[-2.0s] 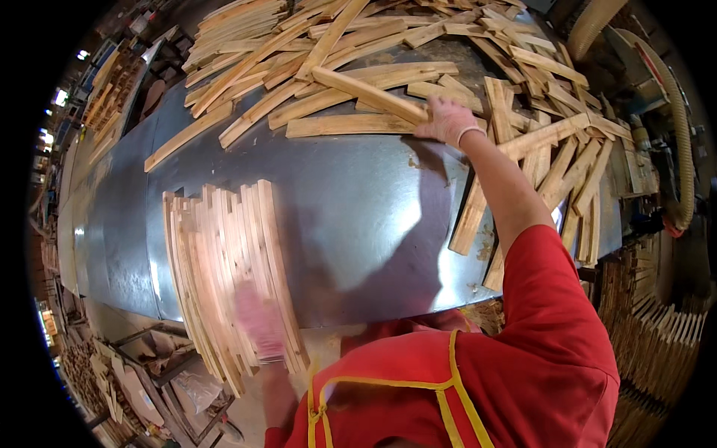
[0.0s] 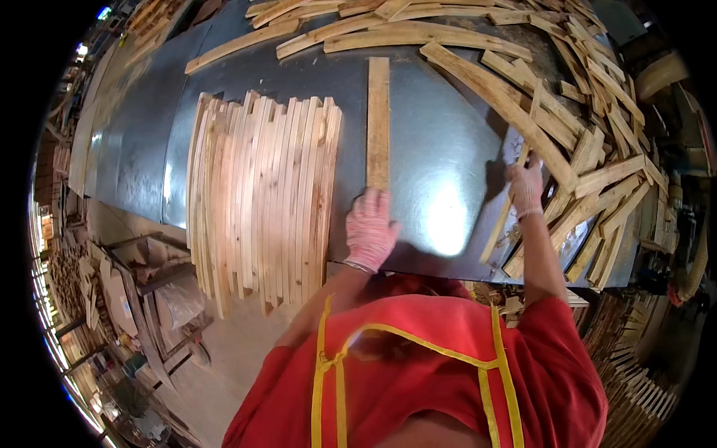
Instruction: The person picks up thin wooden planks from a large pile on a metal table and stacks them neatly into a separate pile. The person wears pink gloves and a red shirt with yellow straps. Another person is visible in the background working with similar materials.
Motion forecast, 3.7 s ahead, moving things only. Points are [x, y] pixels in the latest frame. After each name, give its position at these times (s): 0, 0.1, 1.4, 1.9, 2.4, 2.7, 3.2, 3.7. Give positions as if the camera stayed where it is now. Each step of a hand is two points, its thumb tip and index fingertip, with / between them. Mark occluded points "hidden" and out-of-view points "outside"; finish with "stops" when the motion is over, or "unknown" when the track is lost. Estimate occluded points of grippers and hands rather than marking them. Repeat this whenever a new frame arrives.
thin wooden plank: [379, 134] [373, 136] [347, 164] hidden hidden hidden hidden hidden
thin wooden plank: [512, 179] [504, 182] [419, 130] [368, 124] [327, 189] hidden hidden hidden
thin wooden plank: [603, 179] [603, 179] [594, 180] [472, 175] [486, 87] [489, 32] outside outside
thin wooden plank: hidden hidden hidden hidden hidden [353, 171] [373, 160] outside
thin wooden plank: hidden hidden hidden hidden hidden hidden [348, 163] [368, 182]
left hand: [403, 226]/[396, 192] [383, 224]/[371, 194] [393, 232]/[385, 198] [393, 205]/[378, 180] [338, 271]/[347, 232] [359, 265]/[341, 235] [374, 259]/[362, 229] [360, 279]/[343, 251]
right hand: [521, 164]/[537, 150] [501, 172]/[514, 154] [587, 167]/[606, 172] [464, 184]/[473, 164] [361, 245]/[356, 222] [481, 72]/[471, 70] [349, 203]/[371, 177] outside

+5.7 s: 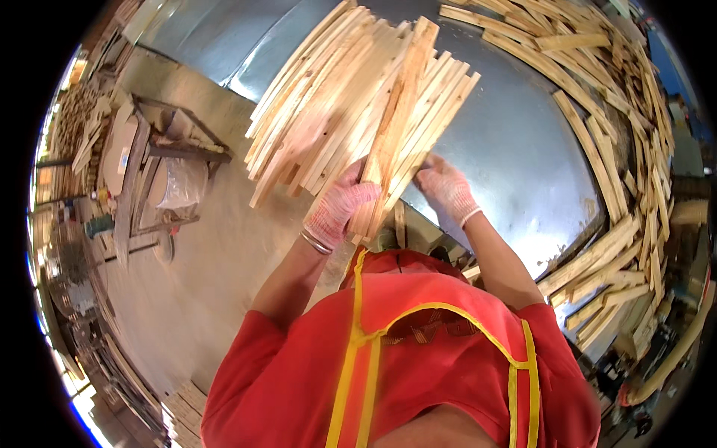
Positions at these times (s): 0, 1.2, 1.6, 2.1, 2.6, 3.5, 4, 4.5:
thin wooden plank: hidden [519, 178] [420, 138] hidden hidden hidden hidden hidden
thin wooden plank: [588, 258] [588, 258] [586, 258] [470, 156] [427, 147] hidden hidden hidden
thin wooden plank: hidden [615, 268] [595, 280] hidden hidden hidden hidden hidden
thin wooden plank: [592, 151] [592, 151] [592, 151] [592, 151] [580, 147] [486, 185] [434, 169] hidden
thin wooden plank: [609, 164] [609, 164] [609, 164] [609, 164] [607, 180] [531, 195] [517, 181] [450, 169]
left hand: [380, 188]/[384, 159] [518, 200]/[514, 189] [401, 174]/[405, 138] [467, 179]/[465, 151] [434, 182]/[442, 143] [500, 202]/[495, 182] [446, 188]/[436, 163] [450, 190]/[455, 150]
right hand: [414, 168]/[410, 159] [583, 201]/[594, 198] [577, 269]/[593, 277] [458, 222]/[460, 197] [602, 199]/[626, 190] [485, 232]/[492, 210] [504, 201]/[516, 193] [591, 234]/[594, 232]

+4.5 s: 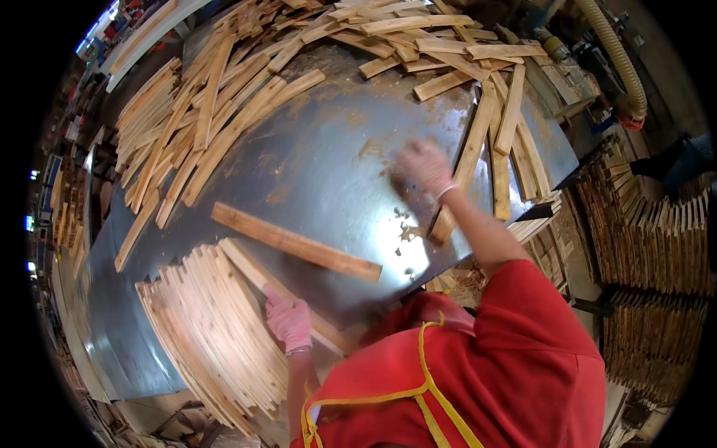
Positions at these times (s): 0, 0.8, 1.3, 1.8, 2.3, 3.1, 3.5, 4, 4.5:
thin wooden plank: [295, 243] [274, 247] [287, 260] [278, 289] [273, 286] hidden hidden hidden hidden
thin wooden plank: [510, 109] [312, 222] [262, 294] [253, 298] hidden hidden hidden hidden hidden
thin wooden plank: [467, 159] [467, 159] [467, 159] [467, 159] [476, 191] [251, 340] [258, 315] [259, 306] hidden
thin wooden plank: [500, 168] [500, 168] [500, 168] [500, 168] [482, 158] [266, 308] [345, 268] [362, 245] [453, 219]
left hand: [296, 305]/[263, 288] [349, 265]/[337, 251] [301, 343]/[275, 332] [307, 328]/[275, 316] [307, 330]/[279, 316] [302, 336]/[284, 320] [329, 318]/[297, 306] [307, 318]/[288, 317] [396, 291]/[388, 259]
right hand: [403, 161]/[408, 149] [365, 276]/[363, 256] [330, 307]/[321, 275] [332, 310]/[319, 290] [474, 176]/[486, 150] [293, 315]/[283, 288] [345, 273]/[340, 252] [359, 257]/[357, 237] [400, 258]/[407, 232]

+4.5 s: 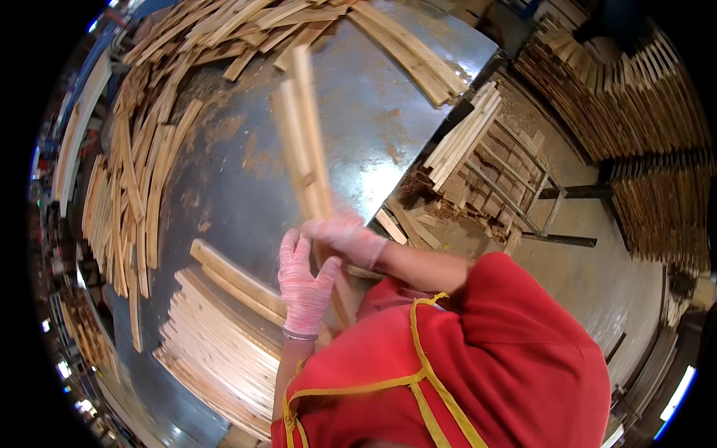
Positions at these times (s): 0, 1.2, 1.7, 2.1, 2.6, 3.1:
left hand: [324, 260]/[301, 233] [297, 321]/[266, 316] [348, 358]/[343, 353] [306, 374]/[312, 360] [260, 368]/[240, 365] [274, 407]/[250, 410]
right hand: [307, 228]/[314, 198] [340, 255]/[333, 247] [266, 320]/[259, 289] [265, 319]/[255, 290] [258, 324]/[247, 300] [299, 349]/[300, 342]

